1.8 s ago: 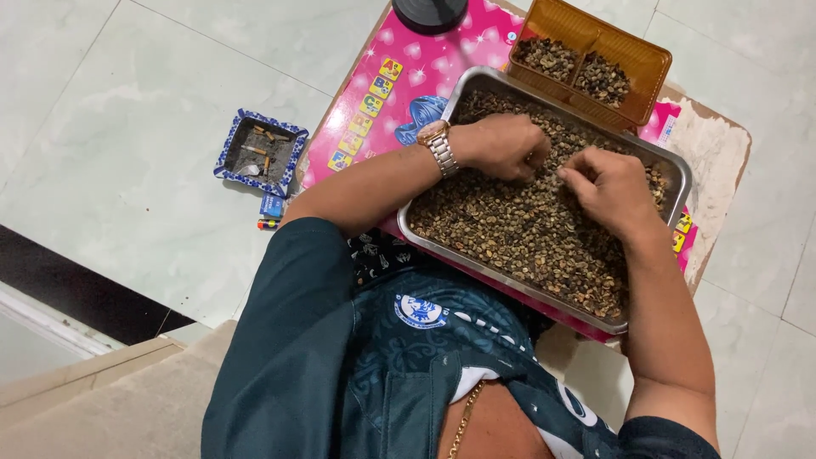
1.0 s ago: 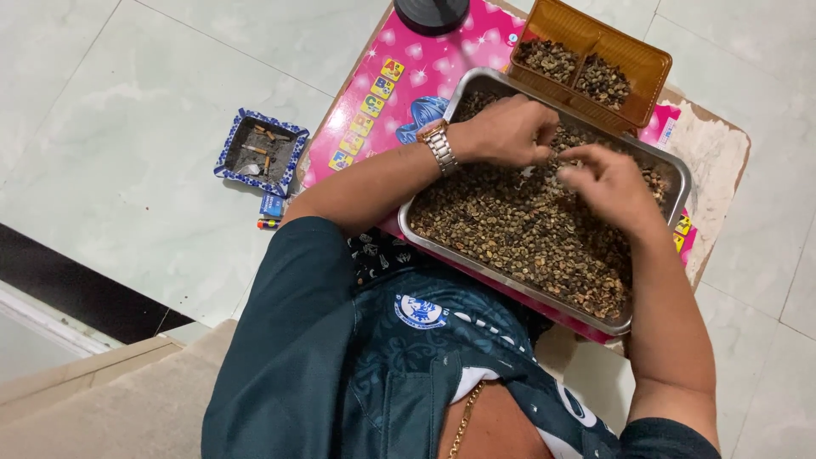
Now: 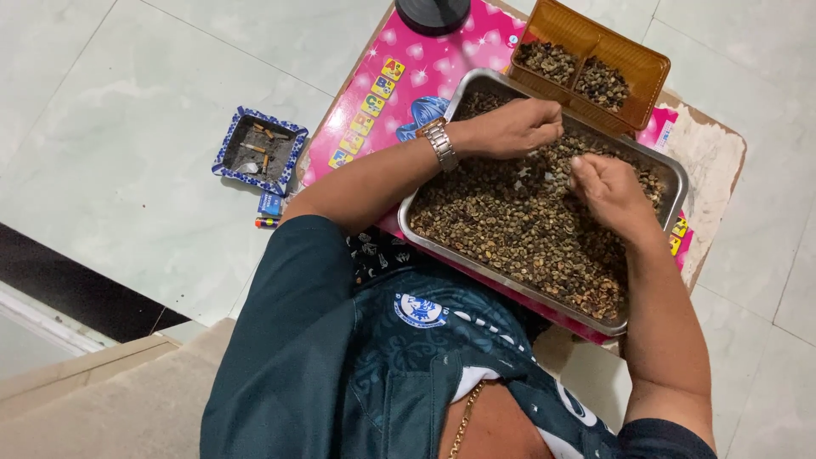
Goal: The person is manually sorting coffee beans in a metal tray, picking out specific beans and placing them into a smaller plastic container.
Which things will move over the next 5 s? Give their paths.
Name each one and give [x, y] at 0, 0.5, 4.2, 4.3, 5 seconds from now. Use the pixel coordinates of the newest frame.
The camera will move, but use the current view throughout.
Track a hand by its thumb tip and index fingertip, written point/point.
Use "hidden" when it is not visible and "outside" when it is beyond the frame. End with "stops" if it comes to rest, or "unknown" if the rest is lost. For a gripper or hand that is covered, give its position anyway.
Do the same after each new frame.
left hand: [551, 131]/[545, 138] [543, 136]/[531, 146] [568, 237]/[662, 152] [539, 262]/[602, 212] [549, 171]/[553, 171]
right hand: [577, 160]/[575, 190] [577, 166]/[570, 163] [591, 205]/[615, 157] [581, 248]/[605, 196] [574, 202]/[574, 199]

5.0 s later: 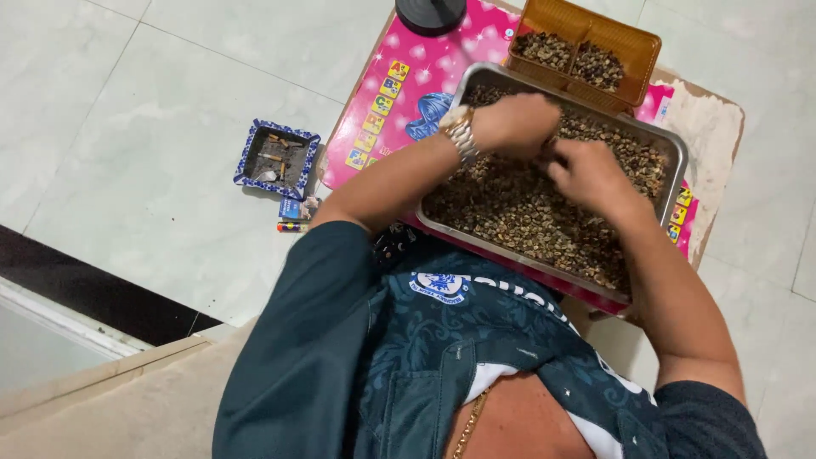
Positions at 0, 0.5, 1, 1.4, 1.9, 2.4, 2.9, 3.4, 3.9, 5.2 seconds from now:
small handful of coffee beans: hidden hidden [558, 139] [566, 131] [576, 129] [558, 149] [565, 142] [573, 135] [581, 127] hidden
left hand: [528, 141]/[532, 141] [550, 119]/[538, 127] [539, 135]/[534, 138] [568, 113]/[560, 121] [544, 150]/[541, 138] [551, 139]/[543, 145] [558, 123]/[550, 128] [543, 138]/[537, 142] [573, 128]/[560, 134] [484, 209]/[501, 172]
right hand: [554, 170]/[554, 168] [555, 149]/[559, 135] [560, 159]/[563, 151] [571, 139]/[572, 135] [581, 137]/[581, 127] [562, 160]/[564, 154] [555, 160]/[560, 129] [584, 131]/[583, 139] [585, 126]/[585, 135] [559, 223]/[575, 181]

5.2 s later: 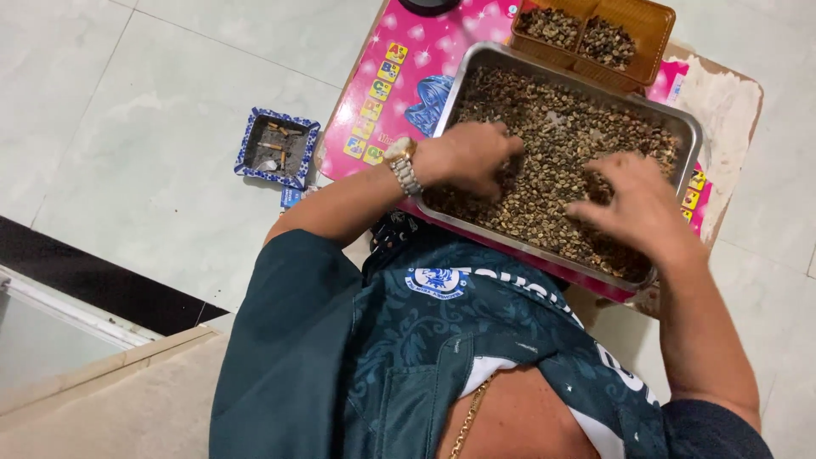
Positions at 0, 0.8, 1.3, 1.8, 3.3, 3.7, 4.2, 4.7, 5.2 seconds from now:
small handful of coffee beans: hidden [574, 114] [583, 106] [588, 104] [571, 114] [574, 111] [577, 107] [578, 104] [578, 101]
left hand: [491, 199]/[508, 160] [564, 102]/[558, 102] [555, 125]/[554, 117] [571, 88]/[564, 96] [574, 74]/[566, 91] [557, 101]/[555, 107] [552, 116]/[547, 121] [550, 98]/[553, 106] [561, 108]/[558, 107]
right hand: [569, 212]/[587, 168] [584, 123]/[579, 114] [592, 112]/[587, 100] [601, 111]/[590, 100] [574, 125]/[577, 122] [572, 133]/[572, 119] [583, 112]/[580, 104] [569, 126]/[571, 121] [585, 109]/[580, 90]

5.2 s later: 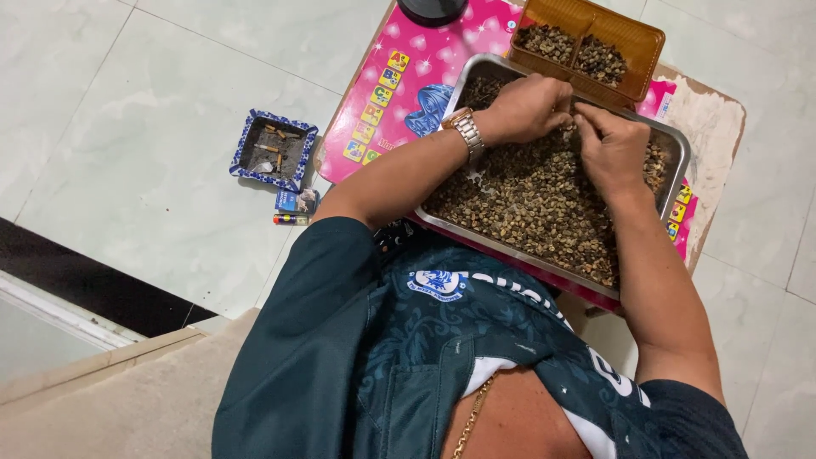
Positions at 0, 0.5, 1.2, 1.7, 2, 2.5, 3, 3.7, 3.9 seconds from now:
small handful of coffee beans: [576, 112] [579, 114] [582, 117] [593, 113] [595, 111] [650, 33] hidden hidden hidden
small handful of coffee beans: hidden hidden hidden hidden hidden hidden hidden [582, 114] [570, 126]
left hand: [559, 119]/[556, 118] [571, 105]/[557, 113] [561, 112]/[558, 113] [620, 82]/[590, 87] [660, 31]/[623, 44] [521, 127]/[509, 123] [530, 128]/[527, 126] [550, 123]/[542, 122] [549, 115]/[542, 118]
right hand: [583, 121]/[579, 102] [570, 144]/[575, 137] [585, 121]/[587, 121] [590, 117]/[593, 119] [592, 116]/[594, 118] [647, 30]/[646, 27] [563, 158]/[566, 147] [590, 118]/[582, 113] [581, 122]/[575, 118]

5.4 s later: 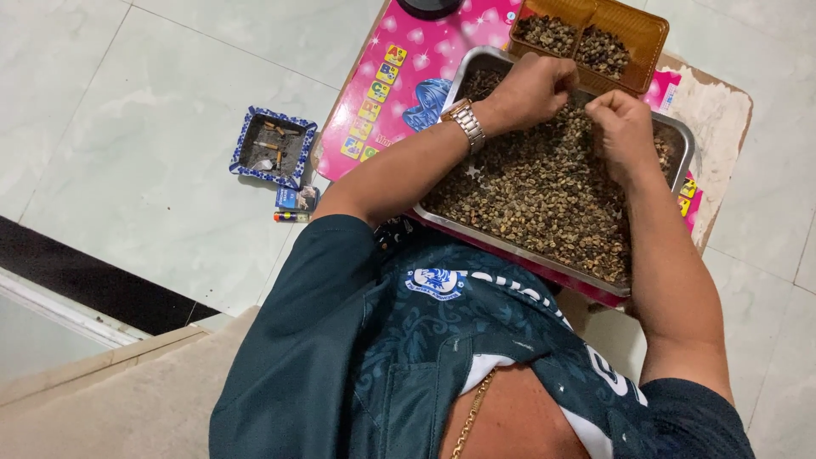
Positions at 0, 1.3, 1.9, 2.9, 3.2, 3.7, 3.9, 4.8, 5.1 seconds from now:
small handful of coffee beans: [590, 112] [564, 127] [603, 123] [565, 126] [559, 132] [593, 124] [597, 124] [560, 132] [583, 121]
left hand: [561, 95]/[571, 90] [569, 80]/[561, 91] [534, 118]/[536, 121] [554, 110]/[545, 111] [540, 122]/[538, 129] [566, 93]/[561, 94] [575, 83]/[563, 91] [542, 126]/[544, 130] [572, 98]/[559, 106]
right hand: [591, 109]/[593, 112] [567, 136]/[568, 134] [607, 100]/[607, 102] [561, 139]/[565, 127] [559, 146]/[562, 141] [592, 105]/[595, 113] [602, 107]/[594, 105] [564, 142]/[562, 140] [582, 118]/[585, 120]

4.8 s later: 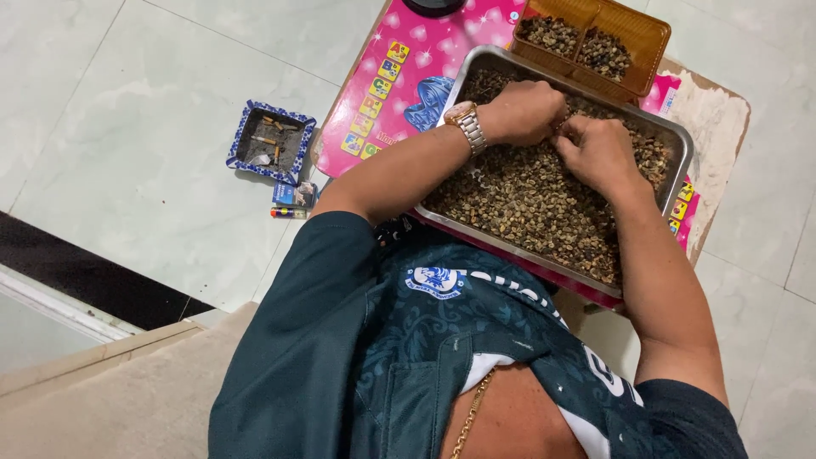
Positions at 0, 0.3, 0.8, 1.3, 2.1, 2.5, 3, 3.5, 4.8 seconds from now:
small handful of coffee beans: [562, 133] [586, 122] [602, 129] [562, 136] [595, 122] [569, 130] [562, 131] [561, 138] [572, 131]
left hand: [544, 127]/[546, 130] [575, 99]/[562, 107] [559, 121]/[556, 112] [537, 122]/[534, 126] [577, 89]/[561, 102] [555, 119]/[548, 119] [545, 125]/[537, 129] [538, 126]/[534, 135] [624, 55]/[596, 67]
right hand: [565, 143]/[564, 141] [585, 120]/[587, 122] [605, 109]/[596, 113] [564, 147]/[563, 143] [598, 103]/[597, 111] [560, 141]/[567, 143] [563, 144]/[564, 141] [567, 151]/[566, 150] [573, 143]/[567, 139]

